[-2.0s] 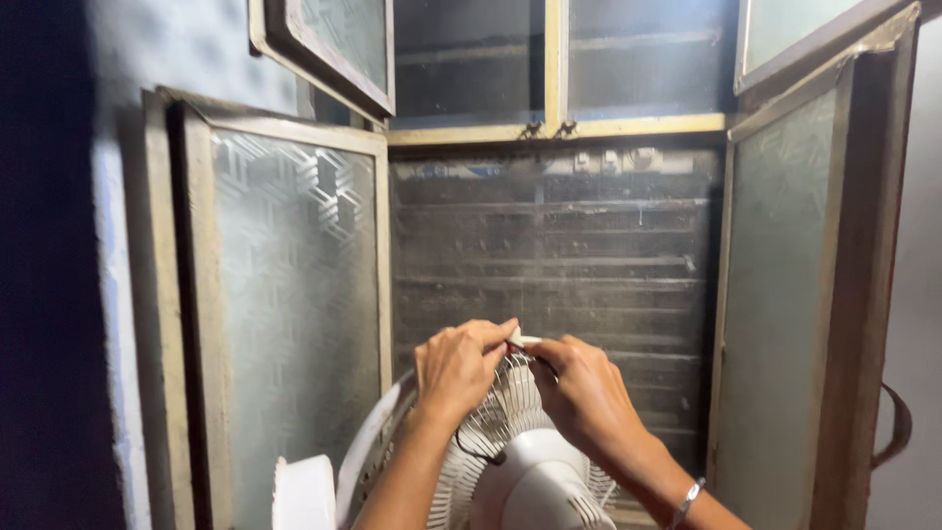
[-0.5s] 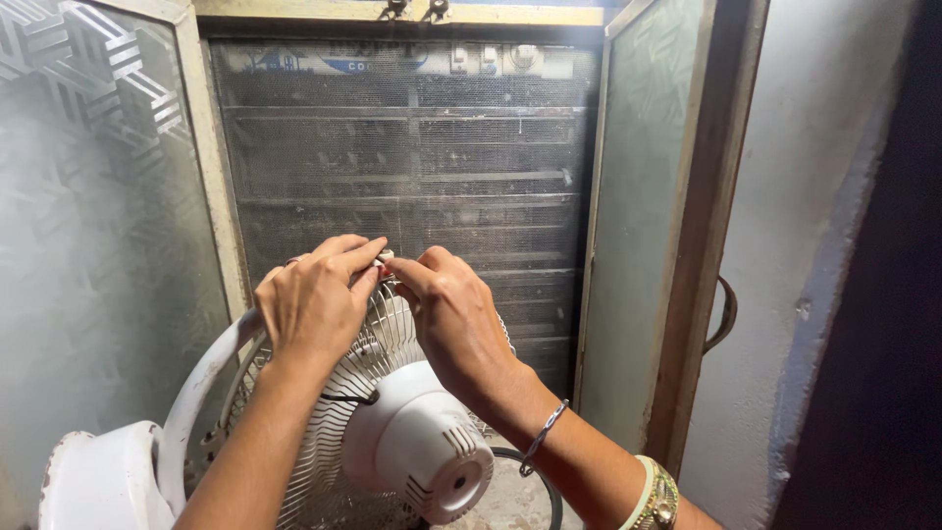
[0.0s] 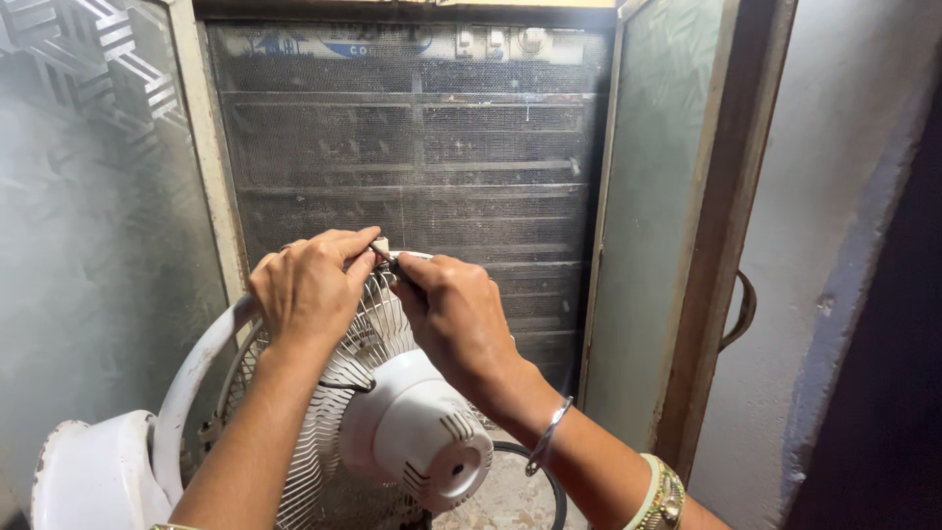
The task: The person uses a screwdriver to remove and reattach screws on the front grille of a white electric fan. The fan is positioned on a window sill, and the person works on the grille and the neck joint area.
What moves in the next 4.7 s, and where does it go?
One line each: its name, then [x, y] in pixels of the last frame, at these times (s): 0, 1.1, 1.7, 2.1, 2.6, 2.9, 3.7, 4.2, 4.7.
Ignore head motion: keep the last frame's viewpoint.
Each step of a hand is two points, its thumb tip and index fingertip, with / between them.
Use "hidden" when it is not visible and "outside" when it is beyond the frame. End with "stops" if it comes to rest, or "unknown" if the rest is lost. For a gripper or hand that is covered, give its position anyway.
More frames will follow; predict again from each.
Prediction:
right hand: [393, 282]/[398, 259] [393, 287]/[398, 263] [406, 287]/[398, 257] [395, 284]/[396, 261] [412, 283]/[395, 261] [394, 277]/[398, 261] [413, 287]/[391, 268] [397, 279]/[393, 267] [402, 285]/[397, 264]

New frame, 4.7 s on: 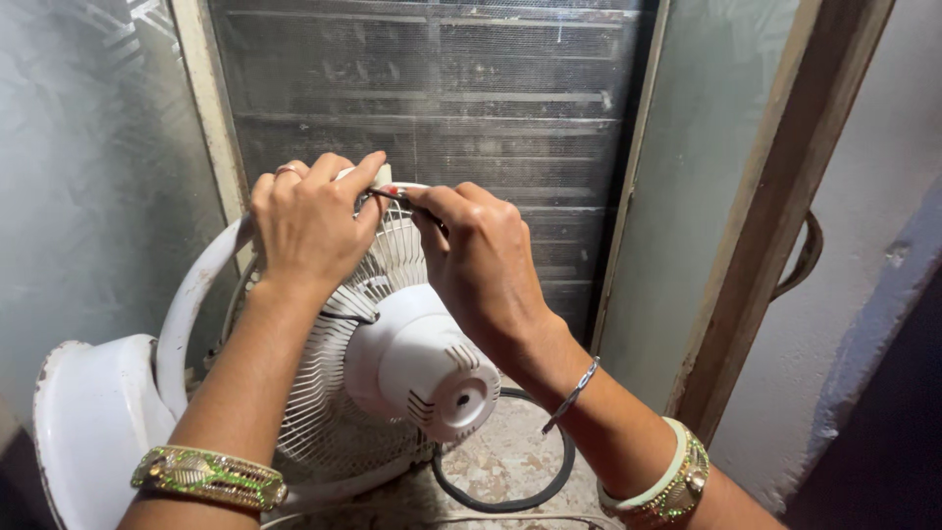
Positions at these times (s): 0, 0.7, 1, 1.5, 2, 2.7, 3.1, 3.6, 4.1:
black-handled screwdriver: [412, 205] [404, 208] [411, 195] [403, 200] [413, 203] [403, 172] [390, 178] [373, 175] [393, 167]
left hand: [385, 195]/[381, 158] [374, 195]/[376, 156] [373, 192]/[372, 152] [369, 194]/[366, 151] [366, 195]/[370, 152] [368, 179]/[367, 137] [367, 183]/[364, 139] [362, 181]/[366, 134] [363, 179]/[358, 134]
right hand: [413, 211]/[408, 188] [402, 215]/[392, 187] [406, 198]/[418, 202] [404, 202]/[399, 186] [409, 211]/[415, 197] [407, 185]/[412, 174] [407, 201]/[393, 171] [389, 192]/[374, 166] [408, 180]/[409, 162]

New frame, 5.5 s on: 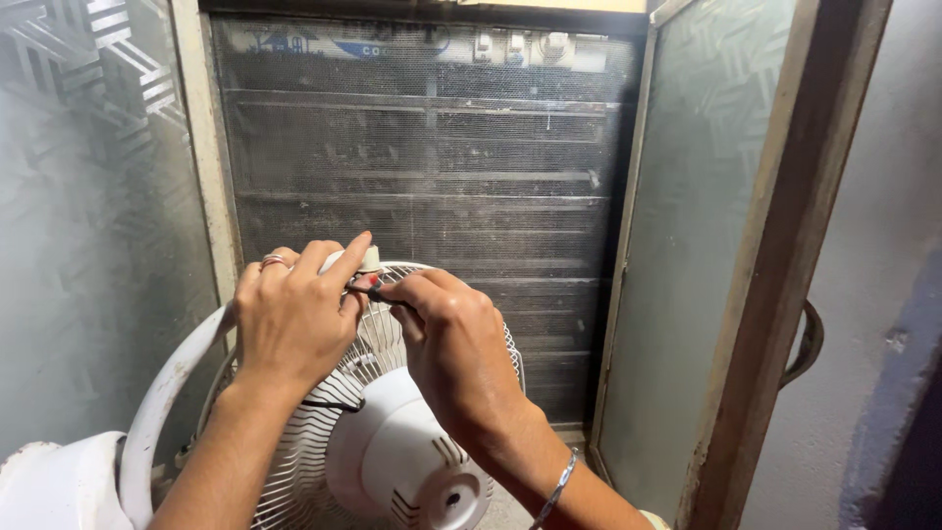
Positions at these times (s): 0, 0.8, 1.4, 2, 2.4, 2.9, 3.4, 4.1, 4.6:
black-handled screwdriver: [381, 294] [406, 303] [403, 322] [418, 327] [415, 318] [411, 324] [424, 322] [439, 317] [433, 304]
left hand: [359, 287]/[365, 240] [379, 299]/[372, 248] [380, 310]/[358, 255] [389, 305]/[356, 258] [389, 303]/[356, 260] [386, 306]/[357, 261] [390, 319]/[356, 251] [373, 328]/[337, 242] [365, 329]/[342, 229]
right hand: [390, 303]/[384, 288] [399, 308]/[417, 302] [402, 329]/[415, 319] [416, 329]/[432, 328] [418, 327]/[433, 325] [417, 333]/[436, 324] [432, 331]/[429, 316] [445, 318]/[445, 308] [441, 302]/[441, 297]

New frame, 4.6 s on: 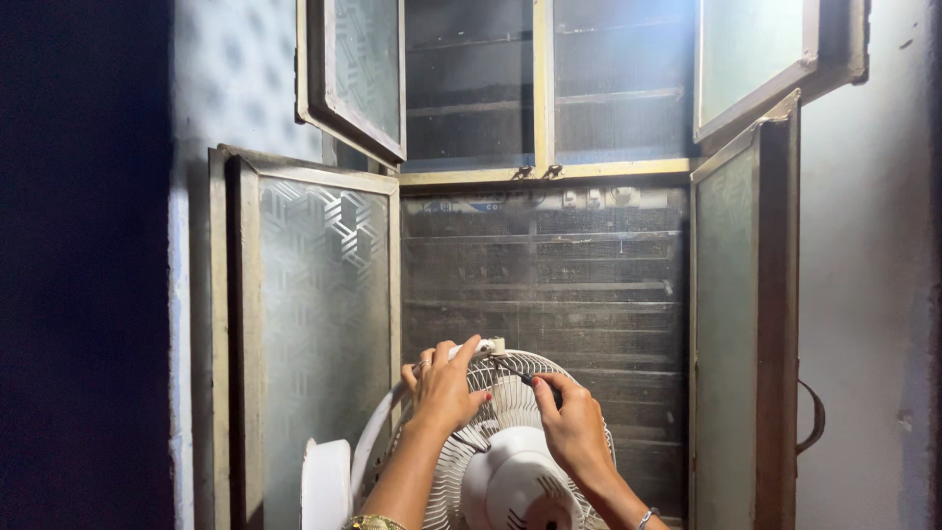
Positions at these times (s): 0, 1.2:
left hand: [489, 400]/[477, 336] [496, 406]/[487, 361]

